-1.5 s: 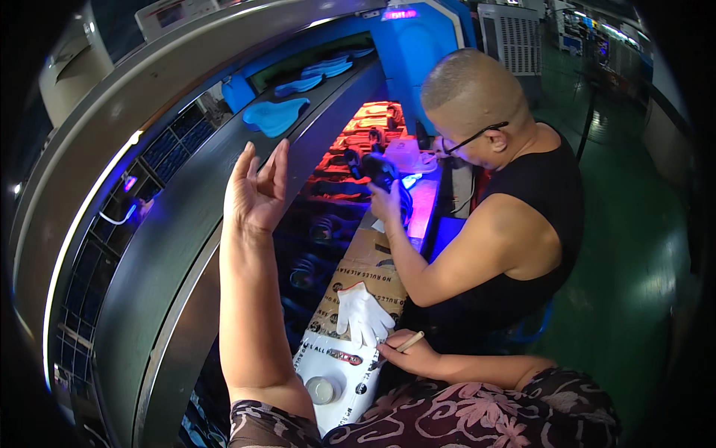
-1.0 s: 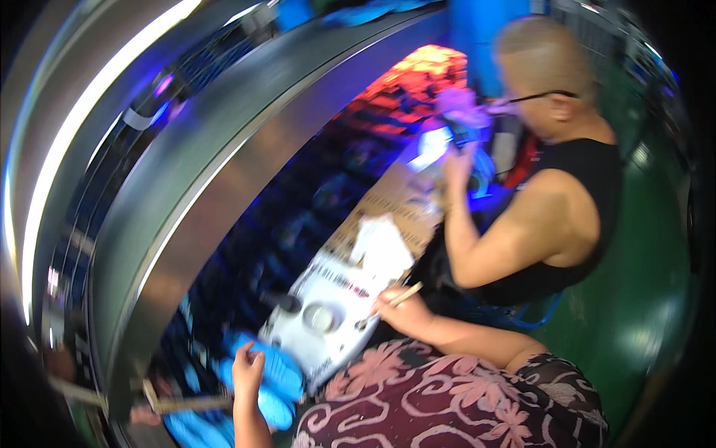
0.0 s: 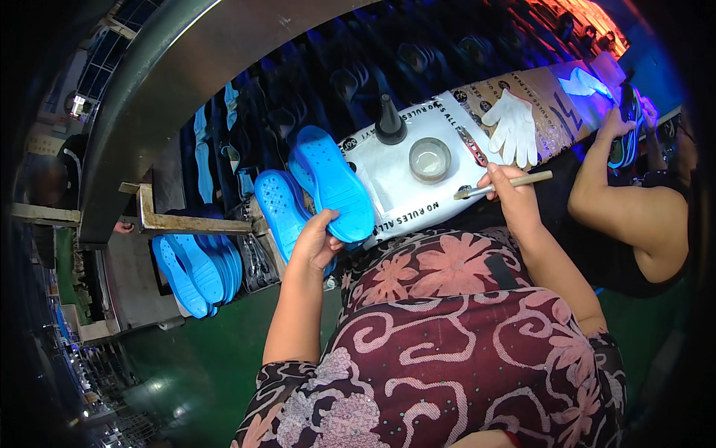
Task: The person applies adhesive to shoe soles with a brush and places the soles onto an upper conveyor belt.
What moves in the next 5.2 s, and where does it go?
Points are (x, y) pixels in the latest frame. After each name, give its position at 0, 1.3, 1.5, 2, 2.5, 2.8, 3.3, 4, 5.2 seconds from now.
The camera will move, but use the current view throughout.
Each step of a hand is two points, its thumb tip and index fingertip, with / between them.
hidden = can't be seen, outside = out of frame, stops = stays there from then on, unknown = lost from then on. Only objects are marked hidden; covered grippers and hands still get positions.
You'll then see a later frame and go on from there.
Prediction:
wooden-handled glue brush: (503, 185) (479, 211) (480, 217) (477, 224) (490, 221) (495, 210) (522, 202) (540, 189) (501, 180)
blue shoe sole: (333, 185) (321, 126) (318, 127) (300, 138) (289, 143) (289, 141) (448, 78) hidden hidden
blue shoe sole: (284, 213) (284, 213) (284, 213) (284, 213) (284, 213) (284, 213) (284, 213) hidden (305, 171)
left hand: (330, 210)/(336, 208) (392, 212)/(375, 189) (394, 211)/(377, 189) (396, 208)/(380, 183) (395, 208)/(375, 182) (392, 204)/(374, 179) (416, 216)/(394, 141) (517, 9)/(514, 19) (346, 219)/(322, 196)
right hand: (491, 166)/(481, 184) (449, 201)/(453, 206) (450, 206)/(455, 211) (450, 211)/(454, 216) (464, 207)/(461, 219) (464, 192)/(466, 205) (501, 184)/(496, 200) (530, 172)/(521, 184) (485, 162)/(474, 183)

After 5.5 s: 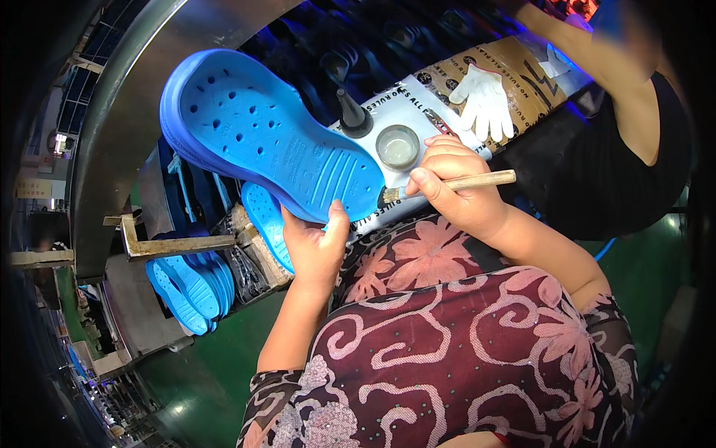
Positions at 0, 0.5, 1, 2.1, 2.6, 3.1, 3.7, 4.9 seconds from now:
wooden-handled glue brush: (450, 185) (456, 187) (448, 197) (464, 191) (493, 175) (537, 170) (516, 172) (417, 141)
blue shoe sole: (272, 140) (273, 134) (276, 137) (264, 144) (252, 119) (535, 17) hidden hidden
left hand: (337, 203)/(305, 175) (343, 206)/(309, 176) (346, 208)/(311, 180) (348, 203)/(309, 177) (339, 194)/(297, 167) (535, 33)/(509, 22) (408, 77)/(400, 69) (304, 231)/(298, 216)
right hand: (412, 177)/(421, 191) (416, 180)/(426, 187) (412, 191)/(424, 192) (429, 176)/(435, 193) (462, 155)/(461, 175) (508, 148)/(501, 164) (505, 152)/(495, 169) (401, 136)/(412, 141)

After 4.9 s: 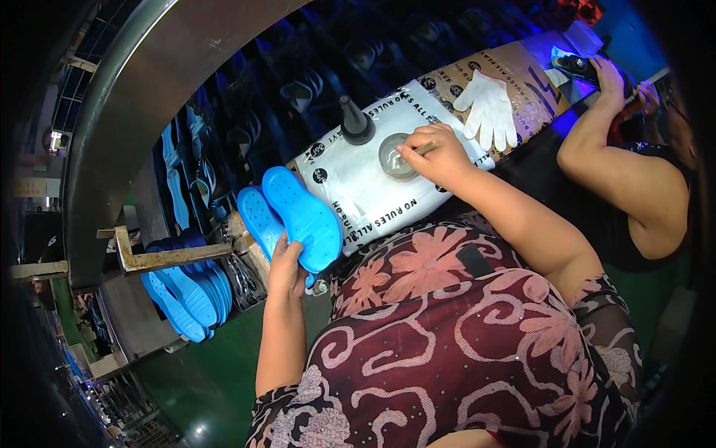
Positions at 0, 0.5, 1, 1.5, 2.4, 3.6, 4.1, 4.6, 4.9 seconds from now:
wooden-handled glue brush: (418, 151) (457, 142) (439, 206) (433, 207) (444, 217) (488, 192) (530, 178) (498, 181) (473, 177)
blue shoe sole: (303, 217) (264, 197) (246, 161) (252, 158) (244, 171) (324, 112) hidden hidden hidden
blue shoe sole: (262, 224) (262, 224) (262, 224) (262, 224) (262, 224) (262, 224) (268, 233) (271, 237) (274, 228)
left hand: (301, 241)/(294, 225) (316, 231)/(295, 209) (346, 210)/(306, 186) (348, 214)/(311, 189) (351, 214)/(309, 192) (332, 235)/(309, 167) unknown
right hand: (403, 147)/(413, 151) (449, 120)/(437, 139) (409, 202)/(413, 204) (402, 203)/(410, 202) (406, 213)/(421, 214) (467, 175)/(478, 187) (516, 159)/(511, 172) (483, 166)/(477, 179) (451, 170)/(447, 182)

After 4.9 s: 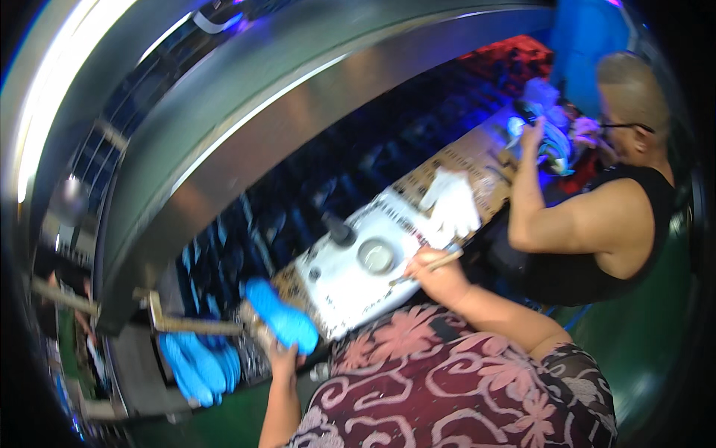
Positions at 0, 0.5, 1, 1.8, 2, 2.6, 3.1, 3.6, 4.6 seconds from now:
wooden-handled glue brush: (431, 265) (425, 264) (395, 296) (397, 297) (398, 300) (394, 298) (398, 298) (442, 275) (450, 266)
blue shoe sole: (281, 316) (265, 307) (271, 269) (275, 264) (273, 264) (264, 263) (263, 266) (293, 258) outside
left hand: (295, 344)/(280, 334) (309, 325)/(300, 314) (330, 311)/(316, 298) (332, 311)/(317, 297) (331, 310)/(316, 297) (329, 305)/(313, 292) (330, 306)/(315, 295) (318, 319)/(314, 279) (282, 296)/(286, 294)
right hand: (411, 263)/(411, 272) (412, 248)/(410, 267) (369, 293)/(378, 298) (372, 295)/(384, 295) (374, 299)/(384, 299) (374, 293)/(382, 297) (376, 289)/(385, 295) (423, 263)/(426, 275) (435, 256)/(432, 269)

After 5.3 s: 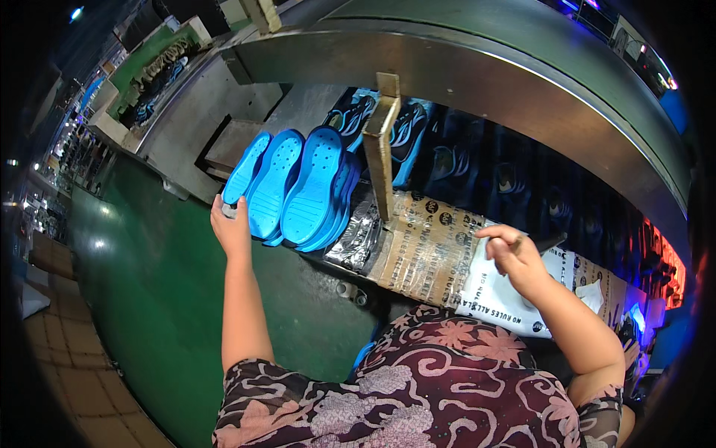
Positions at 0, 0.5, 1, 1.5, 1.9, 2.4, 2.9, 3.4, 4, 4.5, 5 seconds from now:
wooden-handled glue brush: (516, 244) (381, 228) (380, 250) (425, 284) (506, 261) (575, 321) (563, 301) (569, 299) (582, 319) (563, 330) (566, 330)
stack of blue shoe soles: (302, 188) (306, 183) (329, 227) (382, 285) (445, 255) (487, 259) stops
blue shoe sole: (313, 185) (313, 185) (352, 222) (400, 277) (463, 251) (463, 251) (466, 258) (478, 264) (526, 212) (539, 209) (537, 212)
blue shoe sole: (273, 184) (282, 175) (301, 224) (361, 301) (438, 253) (499, 249) stops
left hand: (239, 200)/(218, 195) (279, 174)/(281, 181) (293, 245)/(299, 232) (352, 320)/(341, 296) (399, 241)/(400, 232) (434, 256)/(421, 222) (440, 285)/(442, 271) (455, 293)/(454, 282) (512, 286)/(508, 254) (520, 291)/(519, 262) (517, 294)/(517, 265)
right hand: (493, 242)/(479, 238) (366, 234)/(378, 210) (367, 256)/(385, 236) (418, 303)/(427, 274) (499, 273)/(498, 262) (595, 313)/(573, 310) (560, 293)/(554, 295) (564, 289)/(558, 291) (589, 310)/(575, 308) (560, 319)/(555, 320) (560, 318)/(559, 318)

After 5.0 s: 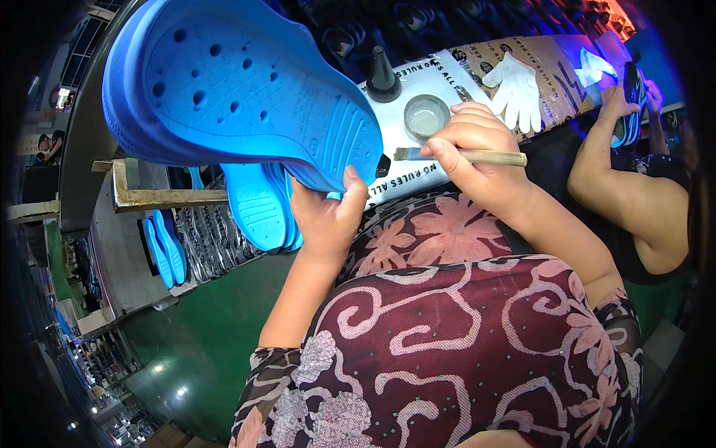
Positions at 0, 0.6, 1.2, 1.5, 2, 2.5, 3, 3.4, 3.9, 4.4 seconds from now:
wooden-handled glue brush: (460, 156) (445, 170) (443, 183) (482, 162) (553, 150) (538, 152) (484, 138) (485, 149) (514, 145) (487, 165)
blue shoe sole: (252, 95) (226, 139) (220, 176) (188, 145) hidden hidden hidden hidden hidden hidden
blue shoe sole: (256, 204) (256, 204) (256, 204) (256, 204) (256, 204) (256, 204) (250, 182) (235, 186) (301, 108) (293, 77)
left hand: (352, 170)/(319, 146) (355, 171)/(333, 153) (361, 180)/(338, 153) (340, 161)/(312, 129) (612, 35)/(564, 9) outside (263, 233)/(240, 223) (223, 234)/(230, 223) (347, 179)/(323, 160) (376, 164)/(350, 134)
right hand: (429, 151)/(433, 149) (416, 166)/(422, 166) (414, 179)/(426, 176) (447, 153)/(457, 156) (532, 131)/(524, 139) (528, 136)/(519, 145) (471, 126)/(461, 140) (470, 134)/(460, 149) (508, 115)/(490, 143) (462, 152)/(462, 163)

